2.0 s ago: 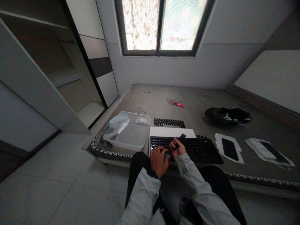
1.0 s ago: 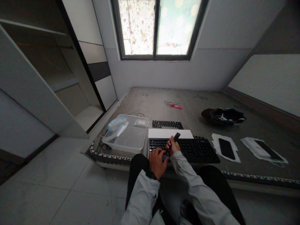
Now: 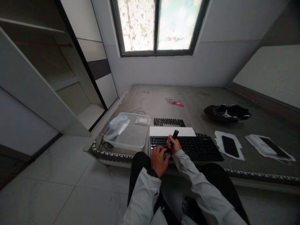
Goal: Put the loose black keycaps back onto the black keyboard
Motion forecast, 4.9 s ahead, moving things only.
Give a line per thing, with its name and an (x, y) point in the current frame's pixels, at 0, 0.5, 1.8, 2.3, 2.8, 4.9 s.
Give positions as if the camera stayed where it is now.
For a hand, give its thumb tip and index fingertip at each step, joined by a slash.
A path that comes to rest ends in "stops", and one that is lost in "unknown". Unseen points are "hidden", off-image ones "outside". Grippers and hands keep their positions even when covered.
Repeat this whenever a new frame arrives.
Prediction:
black keycap puller tool: (172, 140) (173, 141) (171, 140) (172, 146) (172, 142) (176, 143)
right hand: (170, 135)/(171, 141) (169, 137)/(170, 144) (166, 137)/(168, 142) (167, 141)/(170, 150) (167, 137)/(170, 145) (171, 138)/(173, 147)

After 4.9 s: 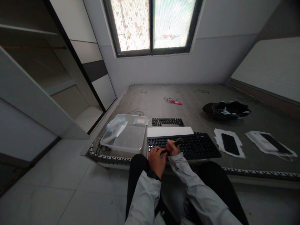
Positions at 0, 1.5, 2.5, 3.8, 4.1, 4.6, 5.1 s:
black keycap puller tool: (174, 145) (184, 138) (172, 147) (202, 136) (201, 136) (202, 136) (205, 135)
small black keycap: hidden (161, 148) (161, 151) (165, 122) (164, 124) (164, 124) hidden
left hand: (165, 154)/(165, 150) (164, 149)/(163, 146) (166, 151)/(164, 149) (166, 124)/(165, 122) (165, 124)/(164, 123) (164, 125)/(163, 123) (173, 120)/(170, 120)
right hand: (168, 140)/(171, 149) (177, 136)/(177, 146) (166, 149)/(166, 151) (196, 131)/(190, 138) (196, 132)/(190, 140) (196, 131)/(190, 139) (203, 129)/(199, 136)

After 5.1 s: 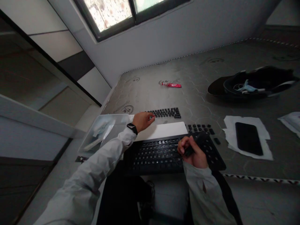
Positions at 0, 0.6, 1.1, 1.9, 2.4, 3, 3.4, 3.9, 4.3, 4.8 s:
black keycap puller tool: (193, 147) (165, 158) (156, 158) (151, 154) (147, 154) (148, 152) (148, 153) (149, 153) (148, 154) (148, 165)
left hand: (154, 118)/(153, 118) (149, 173)/(146, 161) (149, 171)/(146, 163) (145, 172)/(145, 164) (142, 170)/(144, 165) (142, 170)/(145, 165) (142, 169)/(145, 164) (141, 169)/(145, 165) (141, 168)/(145, 165) (141, 167)/(145, 164)
right hand: (190, 137)/(183, 146) (166, 147)/(166, 159) (154, 148)/(157, 160) (148, 145)/(151, 157) (140, 149)/(145, 157) (142, 146)/(148, 157) (142, 147)/(147, 157) (145, 147)/(148, 156) (139, 151)/(147, 157) (138, 162)/(146, 171)

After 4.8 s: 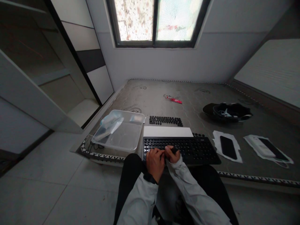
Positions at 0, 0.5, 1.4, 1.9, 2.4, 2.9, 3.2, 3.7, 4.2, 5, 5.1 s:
black keycap puller tool: (172, 151) (177, 150) (174, 156) (175, 156) (179, 154) (189, 149) (190, 148) (190, 148) (190, 148) (204, 151) (205, 153)
small black keycap: hidden hidden (160, 156) (161, 157) (160, 146) (167, 120) (165, 121) (165, 122) (165, 122) hidden hidden
left hand: (163, 154)/(165, 152) (164, 153)/(165, 152) (163, 153)/(164, 151) (167, 156)/(167, 154) (162, 147)/(161, 143) (166, 122)/(166, 120) (165, 123)/(164, 122) (164, 124)/(164, 122) (164, 124)/(164, 123) (171, 131)/(169, 132) (170, 144)/(170, 143)
right hand: (166, 147)/(169, 156) (173, 145)/(174, 154) (169, 155)/(166, 151) (172, 153)/(168, 152) (176, 149)/(172, 147) (186, 143)/(183, 142) (187, 142)/(184, 141) (187, 142)/(184, 141) (186, 142)/(183, 141) (203, 143)/(195, 150) (205, 146)/(197, 152)

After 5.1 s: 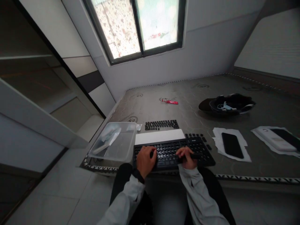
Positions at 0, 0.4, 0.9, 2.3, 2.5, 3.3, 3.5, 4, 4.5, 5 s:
black keycap puller tool: (188, 157) (178, 160) (167, 156) (161, 151) (158, 152) (158, 150) (155, 151) (157, 152) (160, 152) (162, 152)
left hand: (155, 151)/(156, 150) (157, 166)/(155, 158) (157, 167)/(157, 160) stops
right hand: (186, 150)/(182, 157) (179, 154)/(178, 163) (167, 147)/(170, 157) (155, 146)/(159, 155) (152, 147)/(156, 155) (151, 147)/(155, 154) (148, 148)/(153, 155) (151, 147)/(154, 155) (153, 147)/(156, 156) (156, 147)/(157, 156)

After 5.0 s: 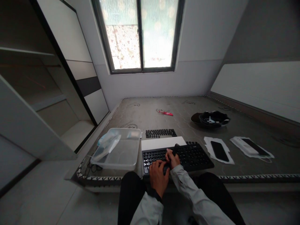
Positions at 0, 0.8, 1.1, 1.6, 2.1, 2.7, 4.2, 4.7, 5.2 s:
black keycap puller tool: (173, 154) (173, 154) (173, 154) (169, 153) (170, 154) (173, 154) (172, 159) (175, 160) (178, 161)

